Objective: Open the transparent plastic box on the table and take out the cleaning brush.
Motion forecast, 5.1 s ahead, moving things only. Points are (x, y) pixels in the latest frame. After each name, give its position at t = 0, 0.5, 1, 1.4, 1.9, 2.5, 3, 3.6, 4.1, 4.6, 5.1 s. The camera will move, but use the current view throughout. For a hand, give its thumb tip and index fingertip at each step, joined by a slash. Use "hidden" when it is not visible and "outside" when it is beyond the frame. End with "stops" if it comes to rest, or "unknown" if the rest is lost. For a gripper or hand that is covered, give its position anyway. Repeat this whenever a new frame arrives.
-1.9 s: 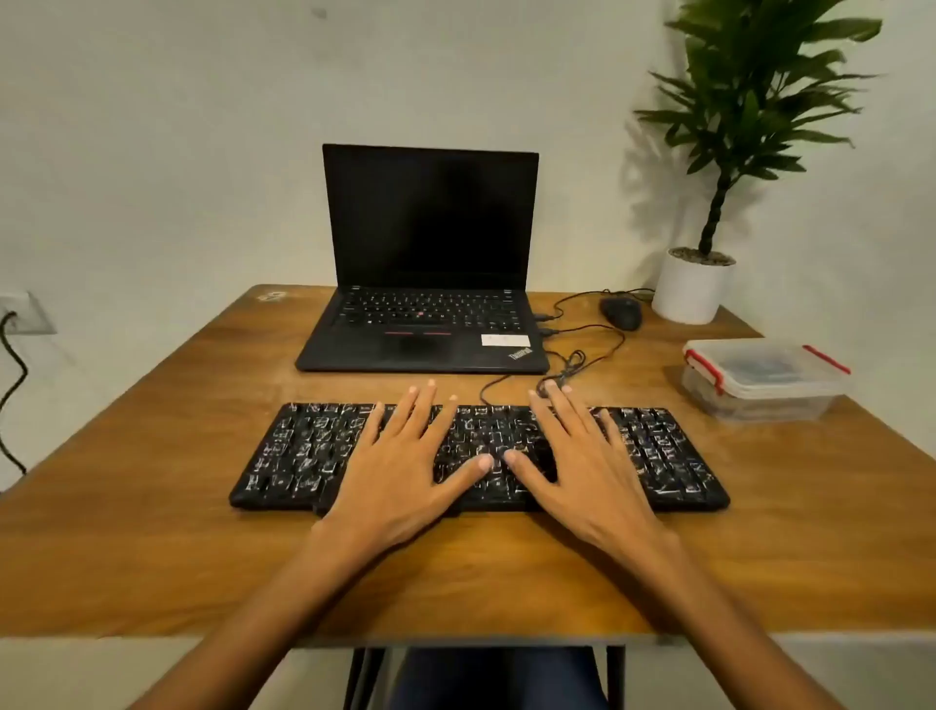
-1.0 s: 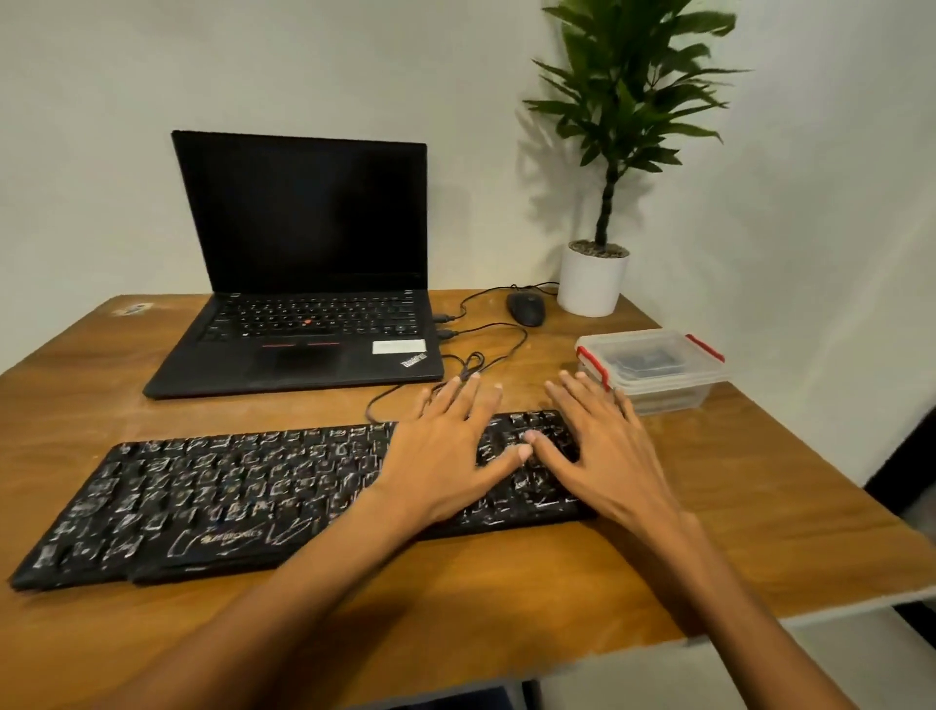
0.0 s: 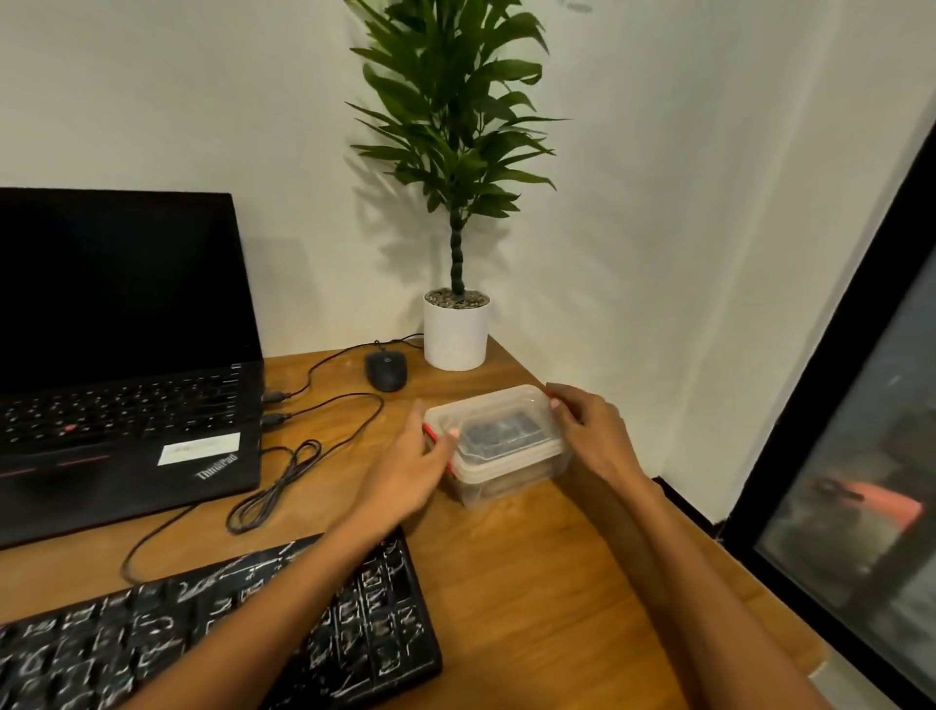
transparent plastic box lid: (496, 429) (500, 429) (503, 431) (502, 427) (525, 443) (568, 525) (551, 532) stops
black cleaning brush: (499, 436) (499, 436) (499, 436) (499, 436) (499, 436) (499, 436) (499, 436) (499, 438) (486, 420) (299, 434) (32, 524)
left hand: (460, 423)/(431, 390) (439, 433)/(454, 437) (427, 428)/(433, 432) (441, 430)/(442, 424) (466, 458)/(465, 421) (502, 555)/(524, 543) (479, 490)/(490, 470) (497, 452)/(464, 418) (481, 438)/(458, 394) (271, 435)/(283, 414) (18, 523)/(26, 498)
right hand: (549, 400)/(543, 385) (560, 398)/(547, 397) (558, 385)/(544, 409) (549, 394)/(545, 401) (594, 417)/(583, 408) (628, 487)/(621, 480) (617, 460)/(610, 454) (524, 407)/(527, 407) (507, 391)/(513, 389) (322, 440)/(337, 441) (47, 545)/(93, 518)

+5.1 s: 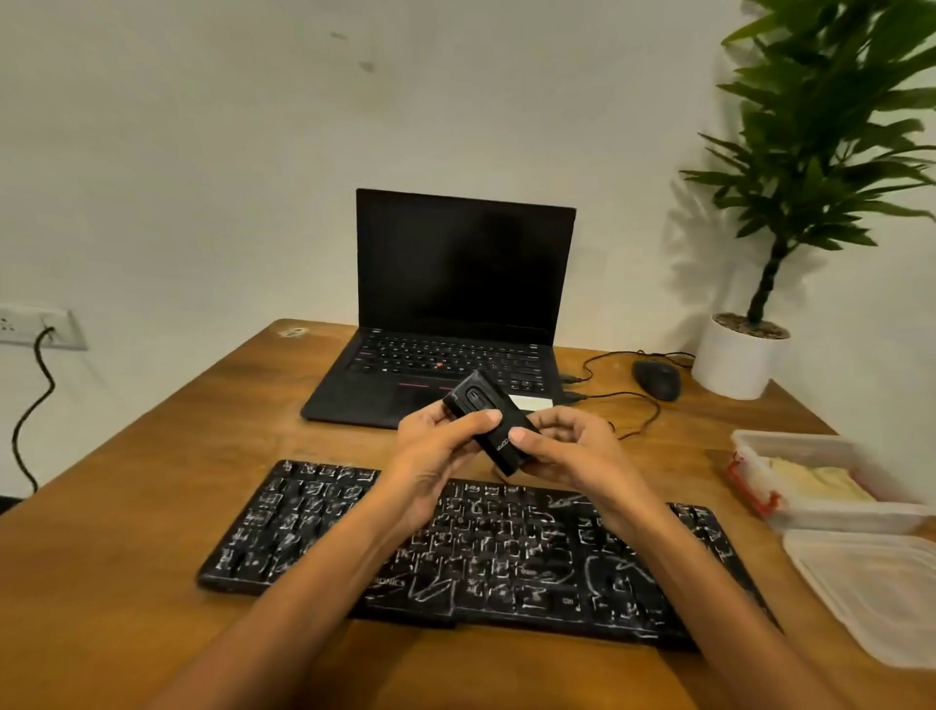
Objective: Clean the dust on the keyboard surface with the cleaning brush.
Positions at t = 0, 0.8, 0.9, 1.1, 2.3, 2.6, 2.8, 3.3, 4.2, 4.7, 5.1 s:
black cleaning brush: (491, 420) (454, 423) (449, 425) (442, 423) (292, 418) (313, 407) (340, 423) (284, 426) (348, 433) (358, 432) (364, 439)
left hand: (499, 416)/(491, 403) (444, 394)/(456, 398) (441, 393)/(454, 397) (418, 403)/(432, 408) (275, 501)/(254, 505) (277, 500)/(252, 503) (277, 498)/(255, 503) (278, 499)/(256, 507) (283, 512)/(250, 525) (286, 512)/(253, 531) (282, 510)/(257, 529)
right hand: (509, 436)/(516, 429) (475, 440)/(472, 439) (464, 438)/(459, 443) (457, 421)/(446, 418) (266, 403)/(286, 400) (280, 398)/(298, 392) (310, 410)/(319, 402) (253, 405)/(261, 390) (320, 426)/(326, 414) (324, 419)/(336, 412) (329, 431)/(343, 422)

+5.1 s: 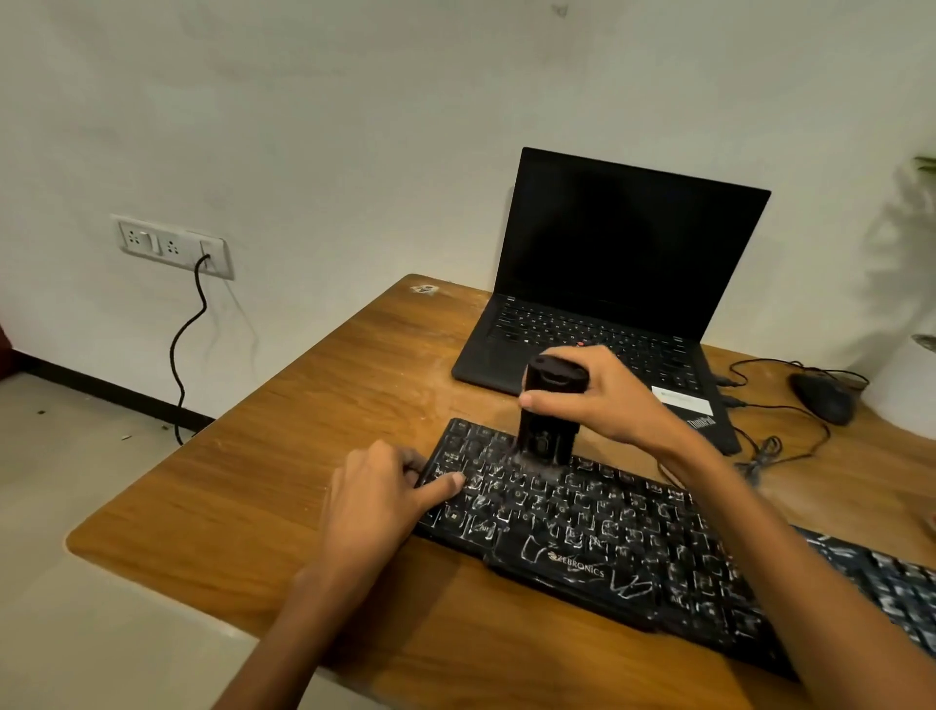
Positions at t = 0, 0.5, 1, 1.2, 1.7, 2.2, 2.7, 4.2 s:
black cleaning brush: (550, 413) (482, 392) (567, 392) (539, 400) (531, 416) (490, 403) (502, 404) (552, 445)
left hand: (468, 468)/(436, 480) (466, 470)/(437, 483) (469, 470)/(435, 485) (465, 474)/(425, 489) (454, 477)/(424, 490) (451, 476)/(422, 501) (443, 490)/(423, 496) (437, 509)/(420, 485)
right hand: (520, 399)/(530, 392) (457, 371)/(468, 372) (538, 379)/(547, 376) (521, 380)/(525, 372) (503, 401)/(510, 391) (457, 394)/(468, 380) (481, 390)/(486, 382) (512, 434)/(527, 423)

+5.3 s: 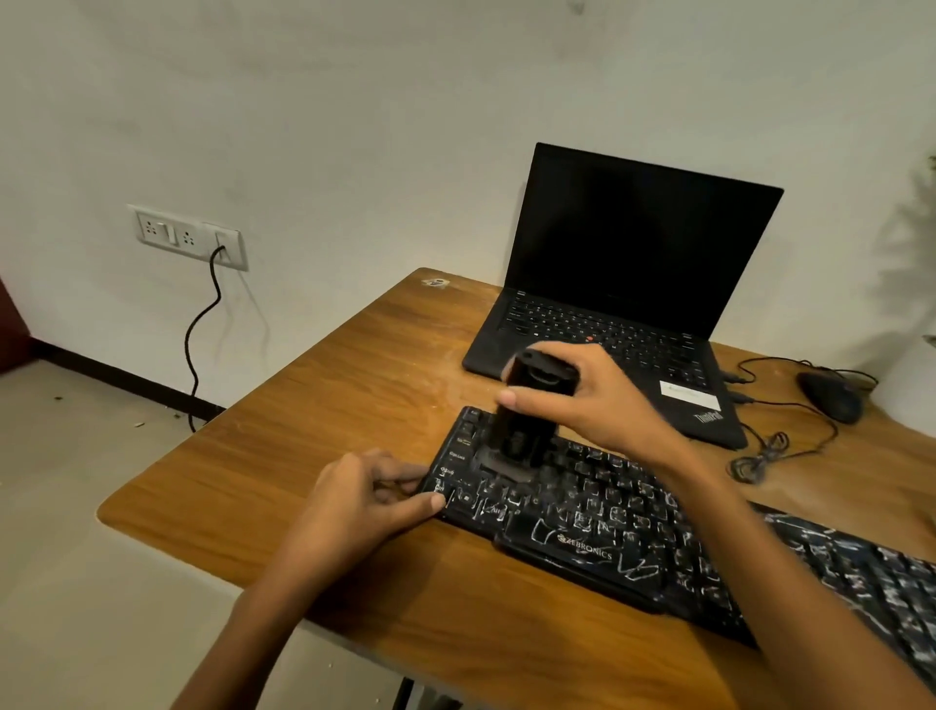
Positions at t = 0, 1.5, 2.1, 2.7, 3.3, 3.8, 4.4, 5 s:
black cleaning brush: (529, 411) (547, 443) (529, 414) (532, 411) (526, 425) (502, 448) (549, 417) (534, 425)
left hand: (446, 490)/(441, 455) (443, 490)/(443, 464) (444, 492)/(447, 469) (454, 458)/(442, 467) (449, 449)/(441, 460) (447, 452)/(443, 465) (449, 450)/(442, 465) (431, 479)/(418, 505)
right hand: (496, 400)/(507, 389) (516, 425)/(523, 415) (489, 403)/(498, 389) (500, 392)/(510, 384) (502, 406)/(505, 388) (473, 428)/(483, 413) (521, 402)/(528, 392) (511, 398)/(520, 385)

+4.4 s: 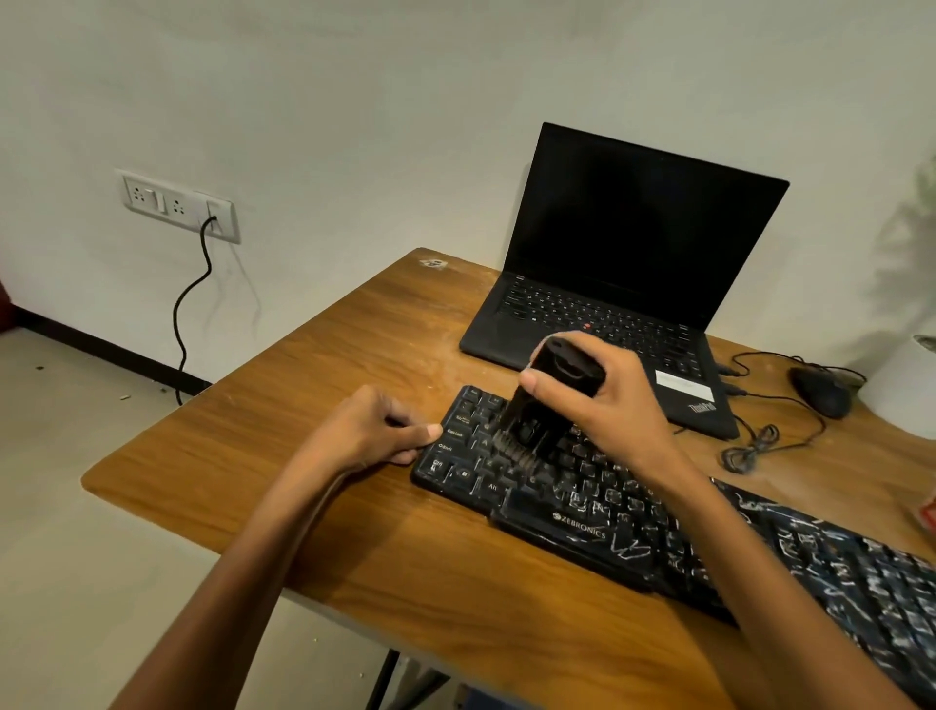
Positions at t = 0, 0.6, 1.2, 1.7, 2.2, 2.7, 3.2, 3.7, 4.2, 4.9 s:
black cleaning brush: (548, 400) (533, 407) (468, 415) (461, 411) (460, 395) (456, 427) (487, 365) (488, 380) (542, 419) (630, 469)
left hand: (444, 430)/(436, 445) (426, 458)/(412, 483) (419, 459)/(415, 468) (419, 459)/(414, 470) (417, 461)/(412, 471) (415, 459)/(411, 471) (417, 461)/(414, 469) (417, 462)/(408, 472) (482, 433)/(464, 431) (477, 444)/(459, 436)
right hand: (521, 383)/(527, 373) (510, 378)/(520, 366) (441, 379)/(456, 379) (434, 380)/(446, 369) (426, 381)/(437, 356) (412, 420)/(429, 405) (451, 353)/(464, 339) (453, 357)/(466, 351) (509, 401)/(518, 384) (592, 447)/(591, 435)

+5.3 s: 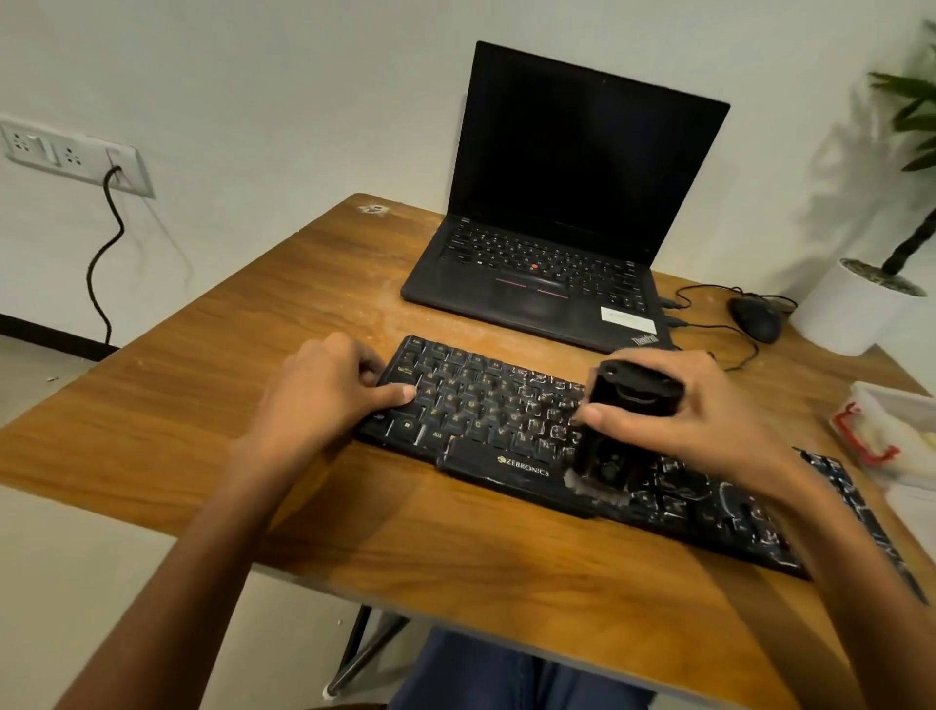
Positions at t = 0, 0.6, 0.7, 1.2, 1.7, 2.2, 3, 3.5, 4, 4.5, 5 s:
black cleaning brush: (622, 427) (587, 371) (565, 428) (586, 433) (611, 427) (568, 389) (576, 384) (580, 378) (544, 332) (537, 322) (588, 344)
left hand: (418, 387)/(393, 368) (459, 407)/(431, 366) (458, 409)/(432, 366) (478, 415)/(460, 372) (477, 416)/(461, 373) (476, 415)/(463, 371) (477, 414)/(467, 362) (480, 412)/(469, 360) (499, 416)/(485, 352) stops
right hand: (592, 415)/(581, 399) (547, 363)/(557, 343) (535, 399)/(539, 381) (553, 413)/(550, 393) (573, 411)/(569, 388) (532, 363)/(543, 348) (537, 376)/(546, 357) (552, 365)/(549, 348) (514, 318)/(523, 308) (504, 306)/(517, 289) (553, 327)/(558, 310)

